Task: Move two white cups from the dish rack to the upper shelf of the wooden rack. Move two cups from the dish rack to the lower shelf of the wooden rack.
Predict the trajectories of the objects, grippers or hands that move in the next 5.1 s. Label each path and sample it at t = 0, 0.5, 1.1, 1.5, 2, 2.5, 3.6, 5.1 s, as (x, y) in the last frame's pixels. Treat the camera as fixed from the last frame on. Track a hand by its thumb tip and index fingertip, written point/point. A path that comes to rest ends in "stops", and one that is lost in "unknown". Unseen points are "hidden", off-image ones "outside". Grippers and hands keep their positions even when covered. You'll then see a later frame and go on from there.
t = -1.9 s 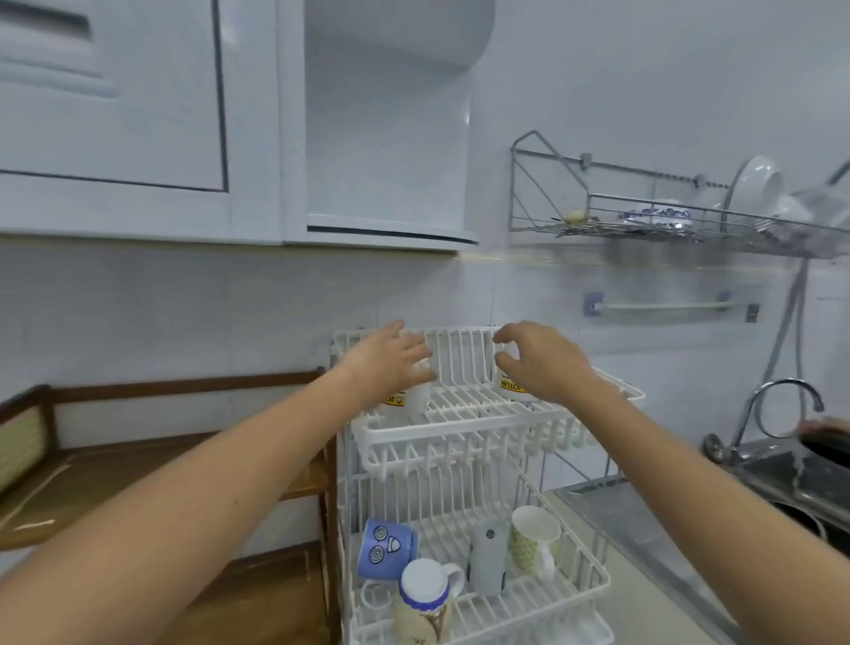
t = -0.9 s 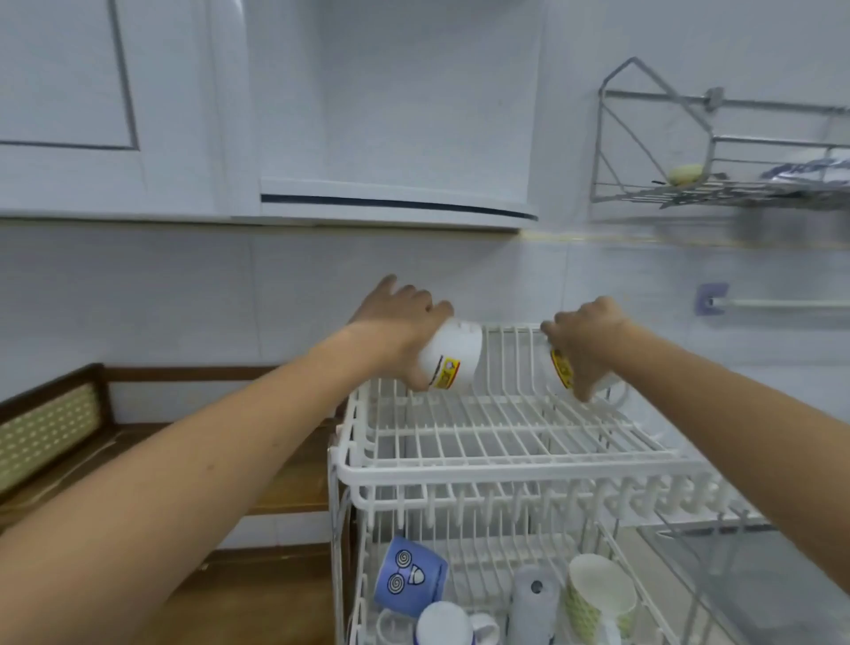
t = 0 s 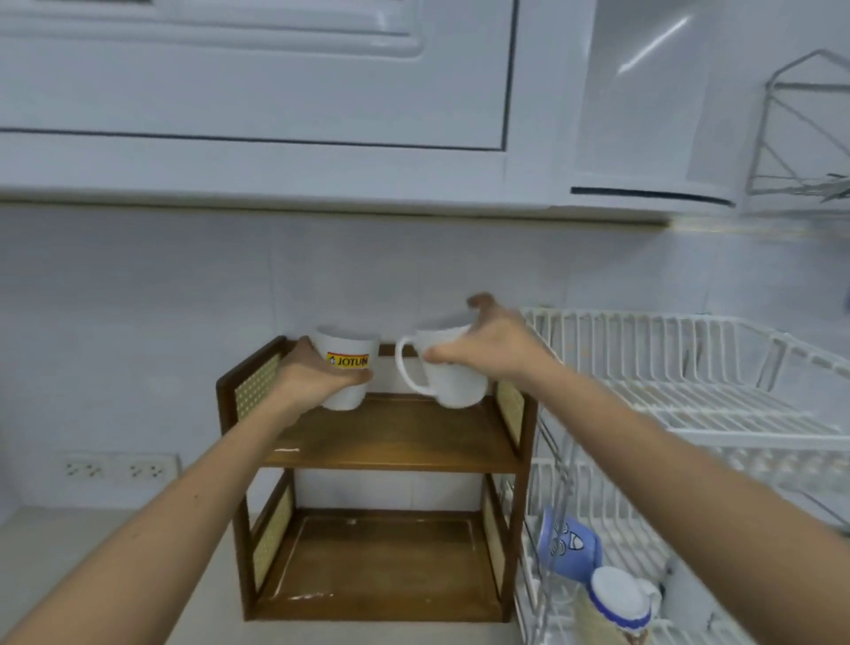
white Jotun mug: (345, 366) (315, 391) (309, 395) stops
white Jotun mug: (452, 364) (392, 400) (382, 400) (391, 402) (383, 399) stops
cream Eiffel Tower mug: (615, 609) (615, 609) (615, 609) (615, 609) (615, 609) hidden (627, 607) outside
slim white mug with red and blue logo: (688, 596) (688, 596) (688, 596) (688, 596) (688, 596) (688, 596) (686, 595) outside
left hand: (371, 377)/(342, 356) (336, 402)/(304, 374) (331, 384)/(291, 353) (325, 385)/(303, 365) (326, 372)/(307, 365) (399, 449)/(398, 410) outside/(597, 566) outside
right hand: (420, 357)/(462, 311) (365, 396)/(410, 360) (346, 380)/(381, 379) (356, 369)/(385, 369) (353, 379)/(386, 376) (443, 455)/(457, 407) (720, 608)/(666, 548) outside

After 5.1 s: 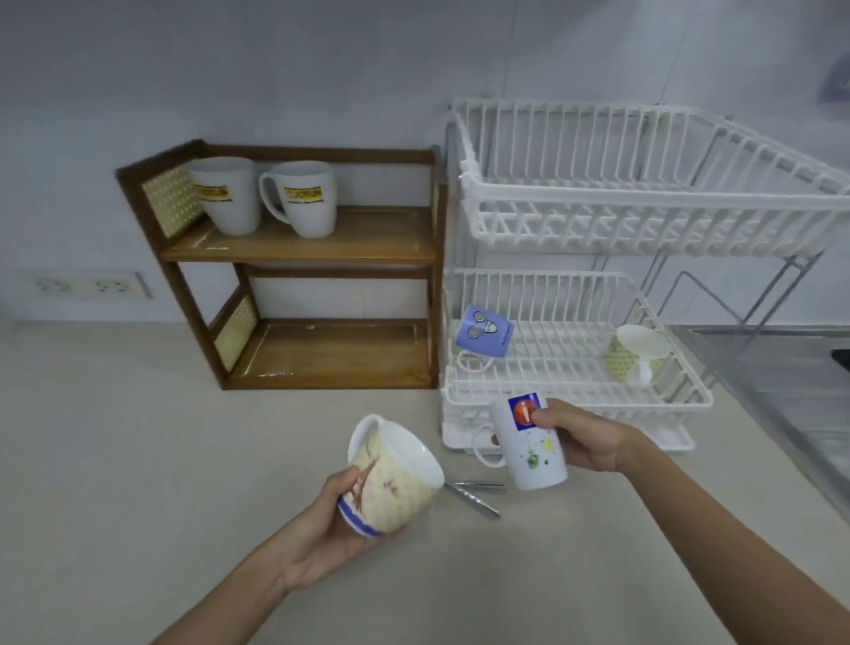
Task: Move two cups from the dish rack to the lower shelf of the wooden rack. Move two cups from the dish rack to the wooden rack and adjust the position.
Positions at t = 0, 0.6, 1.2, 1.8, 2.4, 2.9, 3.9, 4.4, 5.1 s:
cream Eiffel Tower mug: (390, 479) (278, 373) (285, 349) (281, 341) (285, 335) (280, 329) (272, 331) stops
slim white mug with red and blue logo: (529, 440) (345, 378) (341, 342) (328, 335) stops
blue cartoon face mug: (485, 332) (485, 332) (485, 332) (485, 332) (485, 332) (485, 332) (485, 332) (482, 327) (528, 326)
green patterned anchor mug: (637, 355) (637, 355) (637, 355) hidden hidden hidden (631, 349) (619, 356) (613, 360)
left hand: (365, 488)/(400, 477) (262, 382)/(264, 381) (279, 351)/(265, 357) (270, 358)/(254, 357) (292, 339)/(265, 309) (282, 341)/(262, 304) (523, 358)/(504, 343) (495, 313)/(462, 344) (535, 328)/(532, 335)
right hand: (529, 426)/(498, 426) (321, 363)/(344, 357) (328, 349)/(351, 322) (322, 342)/(334, 310) (329, 337)/(321, 307) (324, 338)/(319, 296) (623, 368)/(641, 342) (615, 359)/(647, 327) (611, 355)/(620, 325)

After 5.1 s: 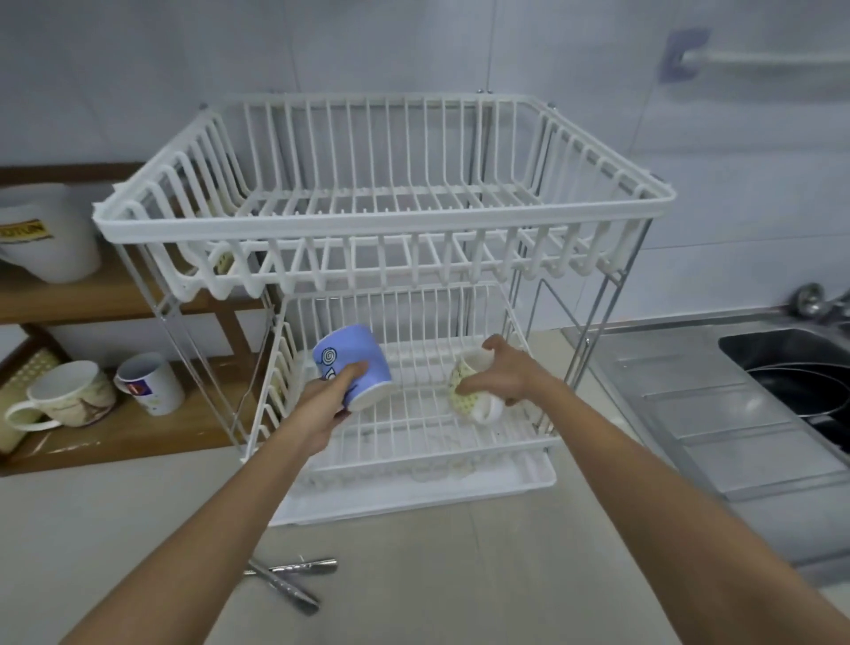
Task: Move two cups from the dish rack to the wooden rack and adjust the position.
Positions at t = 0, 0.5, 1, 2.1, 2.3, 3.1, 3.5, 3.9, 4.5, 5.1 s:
white Jotun mug: (3, 239) (3, 239) (3, 239) (3, 239) (3, 239) (3, 239) (3, 239) outside outside outside
white Jotun mug: (48, 233) (48, 233) (48, 233) (48, 233) (48, 233) (48, 233) (48, 233) (48, 233) (37, 234) (24, 230)
blue cartoon face mug: (352, 366) (167, 557) outside outside outside (104, 225) (42, 222) outside outside (96, 226)
green patterned anchor mug: (475, 386) (373, 485) (74, 512) (213, 388) stops
left hand: (365, 365)/(366, 373) (115, 567)/(243, 516) outside/(7, 445) (40, 408)/(39, 369) outside/(23, 324) (170, 231)/(137, 208) (86, 231)/(67, 197) outside outside outside
right hand: (455, 389)/(477, 346) (370, 501)/(352, 440) (37, 541)/(98, 450) (206, 408)/(224, 348) (184, 432)/(188, 382) (168, 524)/(210, 460) (142, 529)/(196, 465) outside outside/(33, 190) (7, 194)/(66, 146)

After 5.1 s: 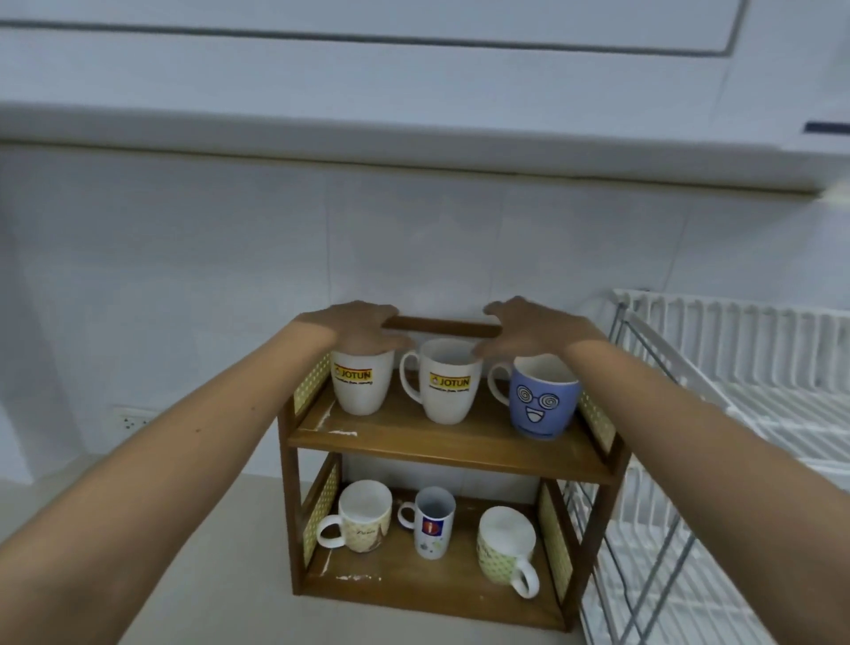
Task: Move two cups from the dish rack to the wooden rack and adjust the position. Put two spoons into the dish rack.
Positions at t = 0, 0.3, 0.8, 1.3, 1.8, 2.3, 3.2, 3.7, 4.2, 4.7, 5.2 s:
blue cartoon face mug: (543, 396) (543, 399) (526, 392) (545, 393) stops
left hand: (415, 342)/(400, 313) (476, 383)/(458, 335) (469, 422)/(477, 397) (383, 534)/(366, 479) (379, 525)/(372, 484) (447, 522)/(429, 479) (446, 520)/(440, 488) (400, 520)/(392, 465) (371, 532)/(369, 477) outside/(425, 596) outside
right hand: (469, 356)/(486, 316) (516, 394)/(529, 355) (510, 385)/(512, 365) (431, 526)/(434, 485) (426, 536)/(418, 483) (504, 565)/(473, 514) (493, 549)/(502, 510) (459, 524)/(473, 480) (429, 537)/(425, 492) (484, 642)/(477, 600) outside

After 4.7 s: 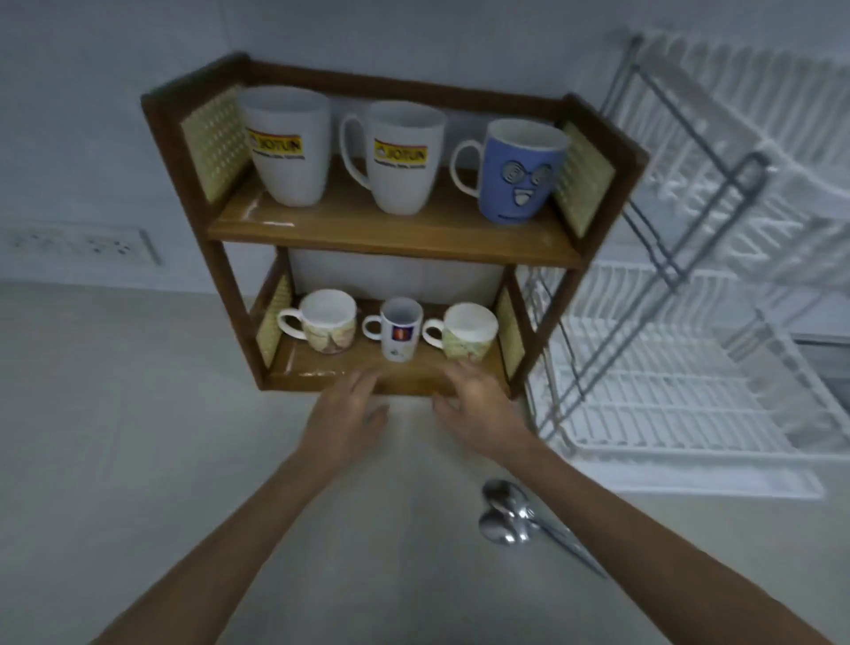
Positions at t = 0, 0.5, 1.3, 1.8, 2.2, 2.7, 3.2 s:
metal spoon: (541, 524) (541, 524) (519, 512) (608, 436) (631, 360) (570, 383) (583, 389)
metal spoon: (523, 532) (523, 532) (513, 555) (635, 553) (647, 400) (583, 393) (627, 418)
left hand: (388, 416)/(386, 379) (538, 565)/(534, 516) (534, 565)/(512, 543) (642, 558)/(650, 563) (660, 411)/(656, 408) (595, 413)/(580, 403) (622, 404)/(623, 397)
right hand: (441, 408)/(434, 379) (572, 554)/(568, 520) (587, 568)/(578, 570) (705, 500)/(724, 509) (694, 403)/(690, 403) (630, 415)/(623, 415) (647, 401)/(628, 397)

